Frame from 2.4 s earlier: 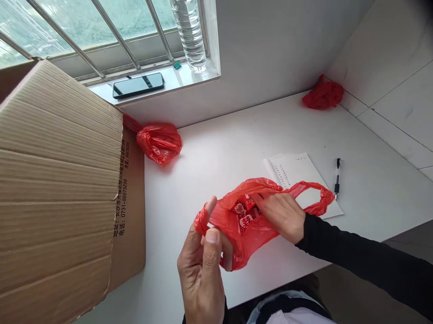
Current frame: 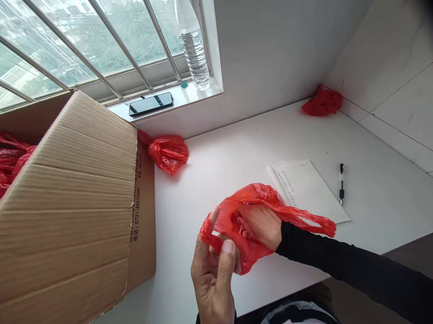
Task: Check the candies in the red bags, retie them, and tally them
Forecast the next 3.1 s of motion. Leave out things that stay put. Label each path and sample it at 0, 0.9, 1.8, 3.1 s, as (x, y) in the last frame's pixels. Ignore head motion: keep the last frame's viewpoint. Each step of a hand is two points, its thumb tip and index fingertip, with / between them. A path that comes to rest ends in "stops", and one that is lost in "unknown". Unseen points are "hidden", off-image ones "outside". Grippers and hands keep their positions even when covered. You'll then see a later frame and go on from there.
left hand: (226, 239)/(211, 212) (228, 242)/(214, 213) (223, 250)/(208, 220) (228, 241)/(213, 215)
right hand: (240, 220)/(241, 220) (243, 216)/(245, 214) (240, 210)/(244, 215) (246, 220)/(254, 229)

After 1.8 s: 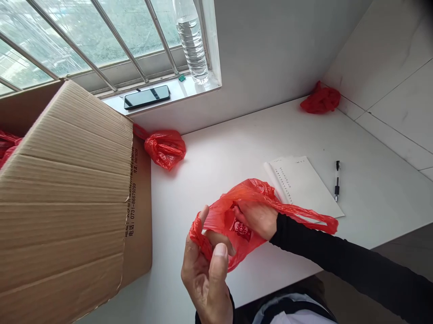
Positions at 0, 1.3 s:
red wrapped candies: (240, 225) (236, 215)
left hand: (218, 244)/(204, 214) (224, 235)/(209, 210)
right hand: (236, 206)/(240, 211) (242, 215)/(250, 224)

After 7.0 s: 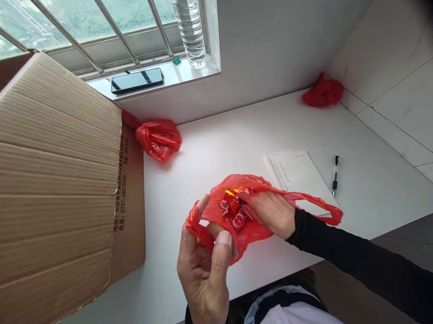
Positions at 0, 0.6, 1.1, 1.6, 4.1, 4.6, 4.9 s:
left hand: (223, 230)/(205, 201) (225, 231)/(211, 203) (226, 232)/(212, 204) (223, 230)/(208, 201) (216, 221)/(195, 197) unknown
right hand: (248, 205)/(243, 204) (247, 227)/(239, 219) (241, 221)/(239, 218) (247, 217)/(249, 218) (299, 222)/(283, 204) (306, 239)/(289, 201) (318, 214)/(298, 204)

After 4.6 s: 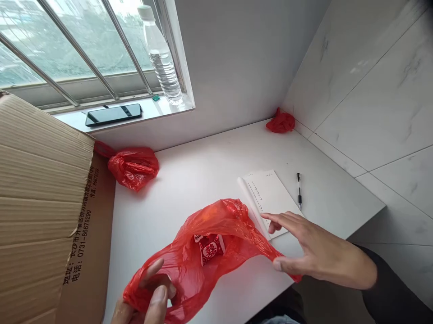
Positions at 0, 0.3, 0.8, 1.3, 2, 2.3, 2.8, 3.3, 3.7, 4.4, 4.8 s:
right hand: (275, 261)/(261, 223) (281, 234)/(267, 226) (230, 259)/(210, 266) (226, 245)/(220, 245) (230, 262)/(216, 257) (231, 261)/(220, 259) (237, 257)/(227, 257) (245, 248)/(232, 244) (232, 256)/(214, 249) (240, 253)/(224, 243) (248, 247)/(229, 238)

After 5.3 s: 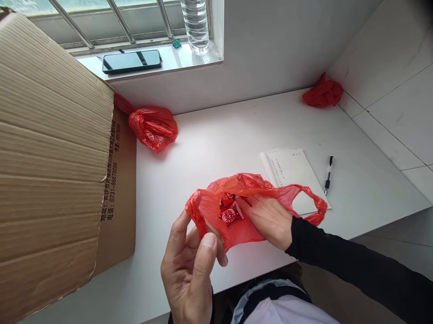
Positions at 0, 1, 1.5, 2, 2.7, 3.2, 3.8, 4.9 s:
open red plastic bag: (237, 209) (231, 207) (226, 206) (237, 207) (235, 211) (237, 209) (236, 206) (233, 210)
right hand: (254, 212)/(240, 200) (253, 206)/(245, 204) (240, 205)/(231, 195) (246, 217)/(233, 210) (254, 211)/(241, 202) (255, 202)/(238, 183) (248, 206)/(229, 182) (254, 216)/(248, 221)

